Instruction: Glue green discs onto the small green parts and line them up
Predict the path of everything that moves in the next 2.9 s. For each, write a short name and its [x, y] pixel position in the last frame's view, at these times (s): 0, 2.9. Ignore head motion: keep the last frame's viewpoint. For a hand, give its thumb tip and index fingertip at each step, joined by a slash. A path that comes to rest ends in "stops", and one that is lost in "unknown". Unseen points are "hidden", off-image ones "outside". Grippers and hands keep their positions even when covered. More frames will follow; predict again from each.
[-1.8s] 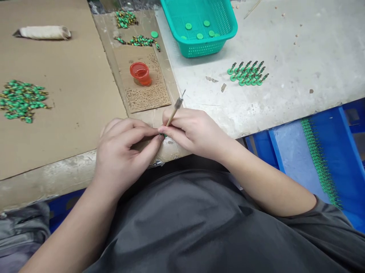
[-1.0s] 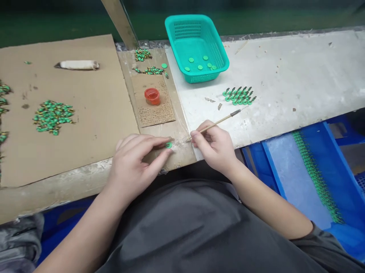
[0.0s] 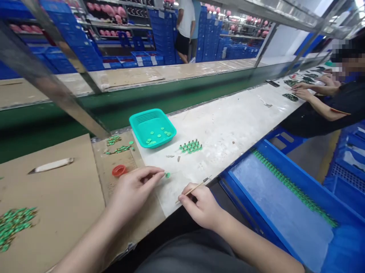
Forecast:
thin wooden glue brush: [194, 189] [163, 178]
left hand: [164, 172]/[163, 176] [128, 236]/[140, 227]
right hand: [177, 198]/[179, 205] [132, 150]/[146, 152]

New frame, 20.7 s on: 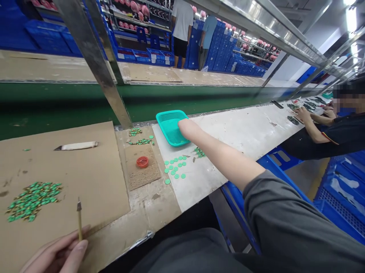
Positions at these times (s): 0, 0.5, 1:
green disc: [167, 181] [167, 181] [159, 198]
right hand: [177, 132]/[183, 125] [186, 175]/[182, 178] [161, 198]/[157, 202]

